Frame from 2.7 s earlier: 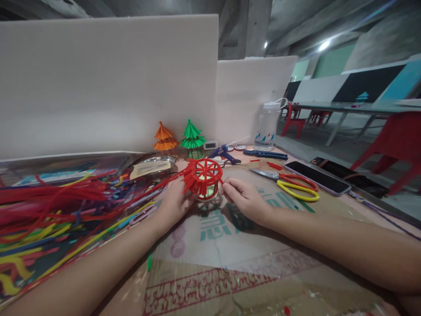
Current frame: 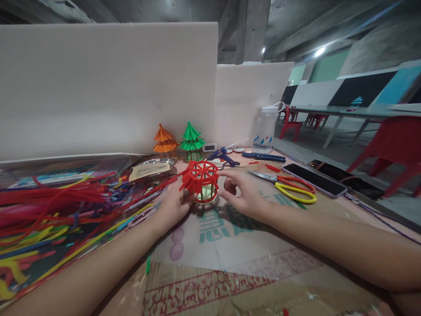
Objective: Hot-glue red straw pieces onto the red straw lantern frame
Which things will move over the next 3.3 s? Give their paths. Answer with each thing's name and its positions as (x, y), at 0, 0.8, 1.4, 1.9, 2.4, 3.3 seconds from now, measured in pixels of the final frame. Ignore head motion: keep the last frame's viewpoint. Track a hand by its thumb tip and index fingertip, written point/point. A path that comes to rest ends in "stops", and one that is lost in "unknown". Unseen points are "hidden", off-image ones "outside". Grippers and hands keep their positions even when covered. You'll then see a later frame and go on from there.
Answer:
blue hot glue gun: (222, 155) (222, 155) (222, 155) (222, 155) (221, 153) (246, 174)
left hand: (195, 193)/(198, 187) (196, 194)/(199, 189) (180, 187)/(186, 182) (194, 196)/(197, 185) (200, 197)/(200, 189) (192, 189)/(191, 182)
right hand: (219, 192)/(215, 175) (220, 191)/(215, 175) (227, 172)/(228, 174) (231, 172)/(230, 169) (222, 162)/(226, 156) (236, 182)/(231, 183)

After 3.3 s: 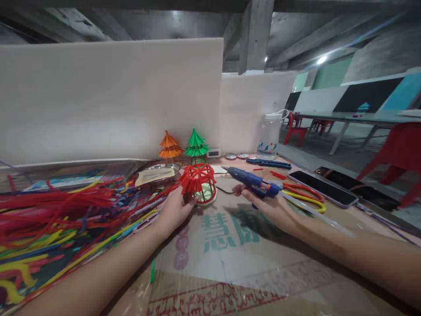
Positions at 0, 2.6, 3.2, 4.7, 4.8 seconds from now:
blue hot glue gun: (253, 183) (242, 204) stops
right hand: (241, 189)/(236, 190) (231, 212)/(232, 203) stops

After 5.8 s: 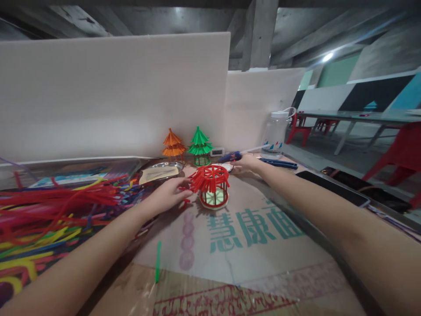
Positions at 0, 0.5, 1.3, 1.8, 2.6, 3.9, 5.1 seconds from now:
short red straw piece: hidden (182, 191) (216, 199) (217, 190) (218, 213) (226, 192) (224, 197)
left hand: (192, 192)/(194, 186) (179, 197)/(182, 201) (206, 202)/(210, 205) (205, 194)/(214, 194) (205, 214)/(210, 220) unknown
right hand: (230, 160)/(232, 157) (232, 169)/(237, 161) (222, 202)/(219, 202) (232, 188)/(235, 199) (221, 218)/(221, 218) (226, 199)/(228, 208) (227, 204)/(229, 212)

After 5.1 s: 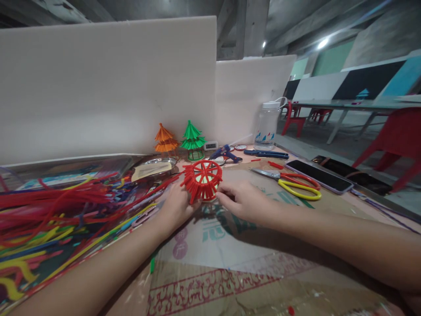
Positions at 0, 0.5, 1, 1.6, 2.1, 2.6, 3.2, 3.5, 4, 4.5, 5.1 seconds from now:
right hand: (217, 195)/(220, 204) (218, 195)/(221, 204) (215, 192)/(224, 205) (216, 195)/(222, 206) (216, 196)/(224, 198) (218, 196)/(210, 181) (218, 196)/(211, 182) (221, 185)/(215, 169) (224, 184)/(216, 173) (223, 177)/(219, 174) (224, 184)/(228, 188)

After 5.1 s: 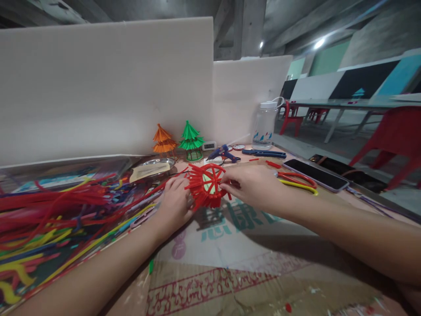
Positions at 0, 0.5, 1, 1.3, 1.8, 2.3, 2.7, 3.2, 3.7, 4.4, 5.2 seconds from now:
red straw lantern frame: (207, 184) (204, 179) (204, 179) (204, 179) (204, 179) (204, 179) (204, 179) (204, 179) (204, 180) (200, 180) (196, 175)
blue hot glue gun: (224, 154) (224, 154) (224, 154) (224, 154) (224, 154) (224, 154) (224, 154) (224, 154) (224, 154) (224, 154) (237, 148)
short red straw piece: hidden hidden hidden hidden hidden hidden hidden hidden (272, 154) (237, 183) (237, 183)
left hand: (195, 199)/(198, 193) (189, 186)/(192, 182) (171, 183)/(177, 183) (173, 184)/(176, 184) (180, 187)/(185, 186) (182, 188)/(186, 187) (182, 189)/(186, 190) (192, 195)/(195, 183) (200, 193)/(199, 181) (198, 193)/(195, 187) (190, 188)/(191, 177)
right hand: (222, 183)/(226, 188) (231, 161)/(237, 172) (224, 181)/(224, 185) (225, 183)/(224, 185) (225, 184)/(223, 186) (225, 185)/(224, 186) (246, 163)/(245, 164) unknown

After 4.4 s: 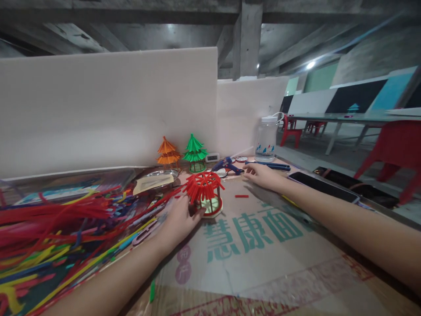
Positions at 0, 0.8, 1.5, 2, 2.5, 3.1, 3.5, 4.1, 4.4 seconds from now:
red straw lantern frame: (205, 193) (200, 188) (196, 185) stops
blue hot glue gun: (227, 164) (241, 160) (243, 196) (243, 197) (241, 200) stops
left hand: (202, 207)/(199, 200) (194, 202)/(195, 190) (193, 199)/(195, 189) (193, 198)/(196, 185) (191, 199)/(195, 185) (194, 197)/(200, 186) stops
right hand: (244, 174)/(242, 170) (237, 169)/(233, 170) (231, 203)/(235, 202) (232, 204)/(239, 205) (231, 209)/(237, 204) (231, 210)/(238, 205) (231, 212)/(234, 205) stops

